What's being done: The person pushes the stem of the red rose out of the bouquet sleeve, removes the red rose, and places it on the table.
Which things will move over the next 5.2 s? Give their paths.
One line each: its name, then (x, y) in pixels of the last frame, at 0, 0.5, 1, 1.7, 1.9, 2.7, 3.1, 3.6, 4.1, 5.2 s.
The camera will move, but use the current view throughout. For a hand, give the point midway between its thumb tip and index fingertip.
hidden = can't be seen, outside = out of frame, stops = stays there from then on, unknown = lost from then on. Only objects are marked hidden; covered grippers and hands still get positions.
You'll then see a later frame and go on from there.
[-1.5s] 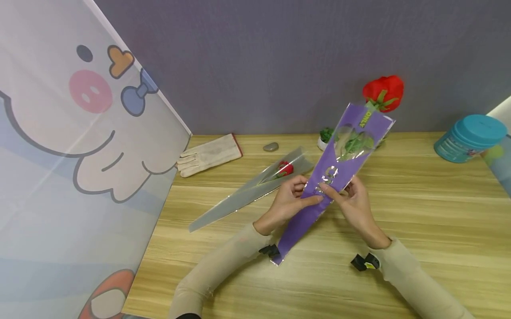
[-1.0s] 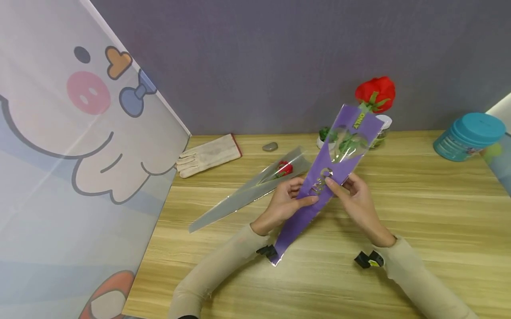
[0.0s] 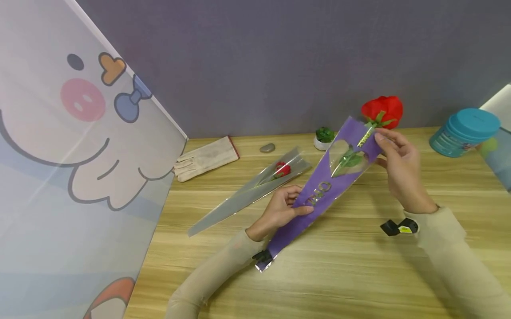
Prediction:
purple bouquet sleeve: (321, 191) (321, 197) (319, 199) (310, 204) (306, 208) (295, 213) (289, 214) stops
large red rose with leaves: (382, 113) (386, 115) (390, 117) (402, 114) (407, 113) hidden hidden (436, 128) (390, 149) (371, 163)
left hand: (314, 207) (313, 210) (309, 205) (297, 209) (293, 211) (281, 214) (282, 214) (281, 216) (280, 216) (276, 217)

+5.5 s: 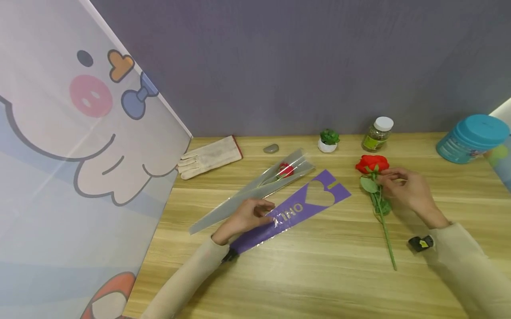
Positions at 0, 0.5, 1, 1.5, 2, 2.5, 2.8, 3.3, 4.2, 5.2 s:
translucent gray bouquet sleeve: (253, 191) (253, 191) (253, 191) (255, 191) (257, 189) (257, 189) (259, 189) (269, 186) (290, 184) (306, 186)
small red rose: (286, 170) (286, 170) (286, 170) (286, 170) (286, 170) (285, 170) (286, 168) (293, 158) (318, 147) (323, 146)
left hand: (274, 217) (262, 211) (242, 194) (241, 190) (247, 189) (250, 190) (252, 191) (260, 187) (282, 186) (299, 190)
right hand: (388, 177) (375, 173) (318, 184) (285, 192) (279, 192) (277, 191) (279, 189) (289, 183) (305, 172) (314, 174)

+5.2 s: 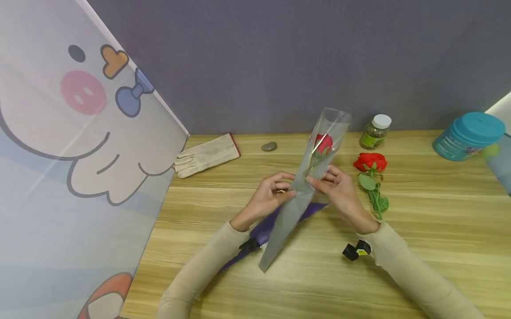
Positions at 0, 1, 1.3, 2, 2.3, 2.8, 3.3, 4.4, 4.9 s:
translucent gray bouquet sleeve: (305, 184) (319, 169) (332, 159) (358, 141) (361, 140) (363, 142) (361, 140) (356, 138) (356, 139)
small red rose: (323, 144) (344, 129) (360, 118) (391, 96) (395, 96) (398, 99) (396, 96) (385, 88) (386, 87)
left hand: (299, 188) (298, 198) (300, 206) (302, 220) (304, 222) (305, 222) (304, 215) (307, 211) (310, 214)
right hand: (314, 172) (332, 156) (348, 147) (378, 133) (382, 133) (382, 136) (378, 148) (358, 151) (357, 151)

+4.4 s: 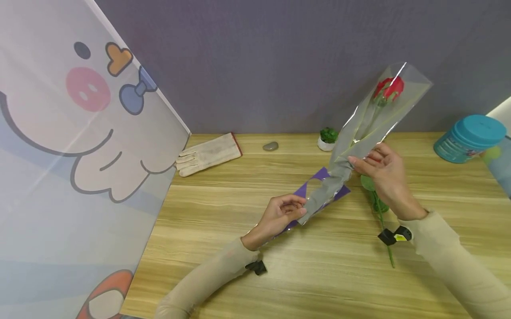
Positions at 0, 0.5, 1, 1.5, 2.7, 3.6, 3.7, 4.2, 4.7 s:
translucent gray bouquet sleeve: (359, 139) (359, 140) (363, 139) (369, 139) (355, 147) (350, 149) (349, 149) (342, 153) (338, 155)
small red rose: (388, 90) (389, 89) (401, 87) (413, 80) (394, 88) (386, 88) (384, 87) (375, 84) (369, 84)
right hand: (361, 152) (359, 152) (362, 150) (373, 144) (360, 155) (352, 161) (351, 162) (343, 166) (335, 168)

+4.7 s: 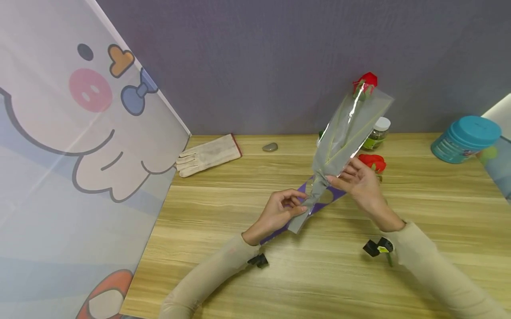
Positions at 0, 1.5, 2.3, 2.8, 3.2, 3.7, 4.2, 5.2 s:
translucent gray bouquet sleeve: (336, 154) (344, 155) (360, 154) (349, 158) (345, 160) (345, 161) (345, 162) (339, 164)
small red rose: (366, 85) (381, 81) (424, 64) (403, 69) (396, 72) (397, 75) (406, 79) (379, 79)
left hand: (309, 206) (315, 215) (312, 222) (319, 204) stops
right hand: (333, 168) (337, 177) (360, 168) (344, 176) (341, 180) (342, 179) (343, 178) (332, 187)

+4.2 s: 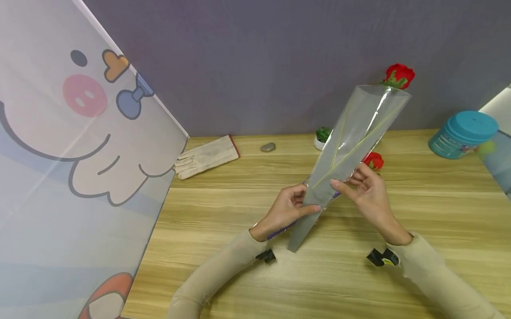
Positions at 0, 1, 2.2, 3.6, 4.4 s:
translucent gray bouquet sleeve: (341, 160) (335, 163) (340, 164) (327, 175) (329, 177)
small red rose: (399, 76) (372, 77) (387, 72) (365, 96) (392, 110)
left hand: (322, 205) (320, 203) (312, 208) (316, 198) (309, 208)
right hand: (339, 177) (328, 186) (335, 185) (327, 185) (384, 147)

